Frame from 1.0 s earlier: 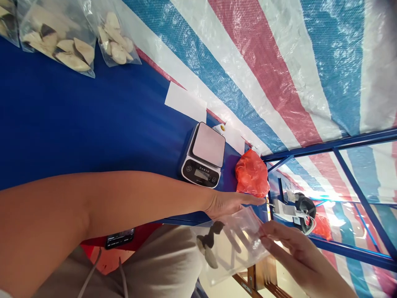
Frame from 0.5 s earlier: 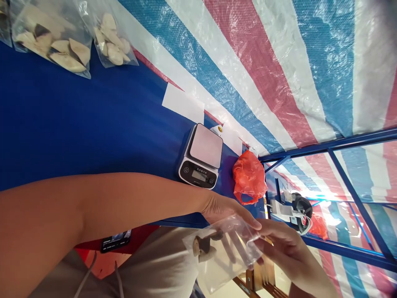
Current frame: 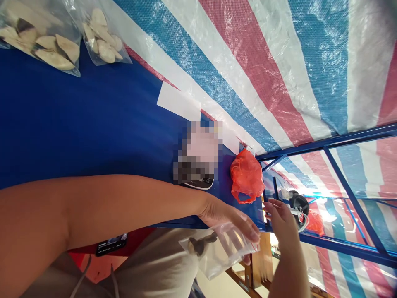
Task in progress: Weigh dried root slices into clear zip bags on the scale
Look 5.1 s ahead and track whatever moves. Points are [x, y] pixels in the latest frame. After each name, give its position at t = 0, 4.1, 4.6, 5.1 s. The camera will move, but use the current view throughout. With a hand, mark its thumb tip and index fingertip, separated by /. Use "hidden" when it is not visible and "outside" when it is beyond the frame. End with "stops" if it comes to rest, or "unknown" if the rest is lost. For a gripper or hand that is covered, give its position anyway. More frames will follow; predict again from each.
clear zip bag with root slices: [220, 248] [221, 238] stops
left hand: [262, 250]/[258, 247] [252, 242]/[255, 237] [251, 238]/[256, 228] [252, 239]/[255, 229]

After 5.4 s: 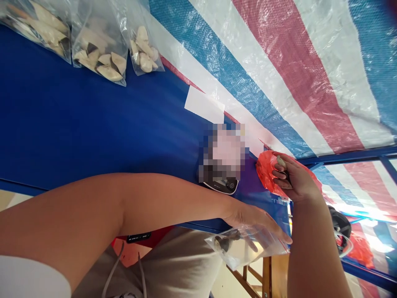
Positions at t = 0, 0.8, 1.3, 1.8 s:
red plastic bag: [273, 172] [291, 188] stops
handful of dried root slices: [282, 165] [283, 204] [296, 217] [292, 224]
left hand: [287, 258]/[287, 245] [287, 254]/[286, 242] [292, 249]/[285, 234] [291, 249]/[284, 238]
right hand: [274, 163]/[281, 163] [281, 200]/[276, 204] [294, 209]/[293, 215] [277, 220]/[273, 227]

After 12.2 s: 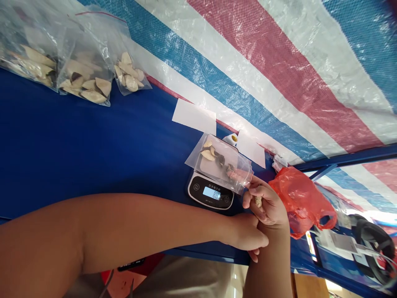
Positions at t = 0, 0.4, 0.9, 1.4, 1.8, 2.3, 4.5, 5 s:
handful of dried root slices: [257, 200] [258, 194] [259, 188] [255, 185] [258, 182] [261, 179] hidden hidden
left hand: [266, 257]/[268, 242] [259, 254]/[264, 251] [258, 253]/[264, 246] [262, 255]/[262, 255] [262, 255]/[263, 253] [262, 255]/[264, 244] [265, 260]/[270, 256] [260, 259]/[270, 256]
right hand: [250, 192]/[238, 178] [260, 193]/[256, 186] [264, 178]/[263, 186] [254, 187]/[256, 175] [255, 181]/[257, 176] [266, 180]/[267, 179] unknown

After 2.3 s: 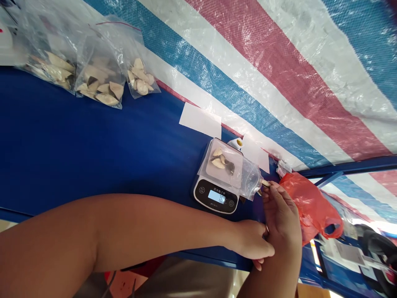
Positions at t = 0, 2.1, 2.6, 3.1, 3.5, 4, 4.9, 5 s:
clear zip bag with root slices: [229, 169] [229, 169] [229, 169] [229, 169] [229, 169] [258, 162] [240, 169] [237, 167]
left hand: [266, 261]/[268, 250] [269, 267]/[275, 263] [265, 266]/[274, 262] [268, 291]/[268, 285] outside/[249, 296] [264, 224]/[236, 226] [201, 128]/[197, 140] [201, 127]/[197, 139]

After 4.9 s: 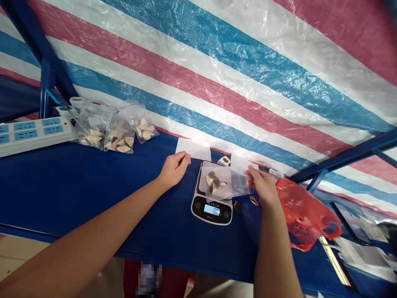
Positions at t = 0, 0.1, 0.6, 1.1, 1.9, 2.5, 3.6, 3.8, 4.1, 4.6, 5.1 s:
clear zip bag with root slices: [226, 181] [225, 180] [225, 182] [225, 182] [225, 182] [225, 182] [225, 182] [225, 182] [229, 188] [182, 160] [125, 125]
handful of dried root slices: hidden hidden hidden hidden hidden hidden hidden [303, 253] [282, 252] [279, 250] [283, 250]
dark brown root slice: [238, 207] [238, 207] [238, 207] [238, 207] [238, 207] [248, 215] hidden hidden hidden hidden hidden
left hand: [190, 156]/[189, 165] [190, 155]/[189, 164] [189, 154]/[188, 160] [188, 154]/[188, 160] [190, 154]/[189, 162] [190, 156]/[189, 162] [193, 158]/[193, 161] [209, 160]/[214, 157] [244, 178]/[249, 181] unknown
right hand: [250, 164]/[247, 174] [263, 166]/[255, 176] [257, 171]/[253, 176] [273, 218]/[274, 221] [235, 208]/[244, 193] [245, 207]/[244, 212] unknown

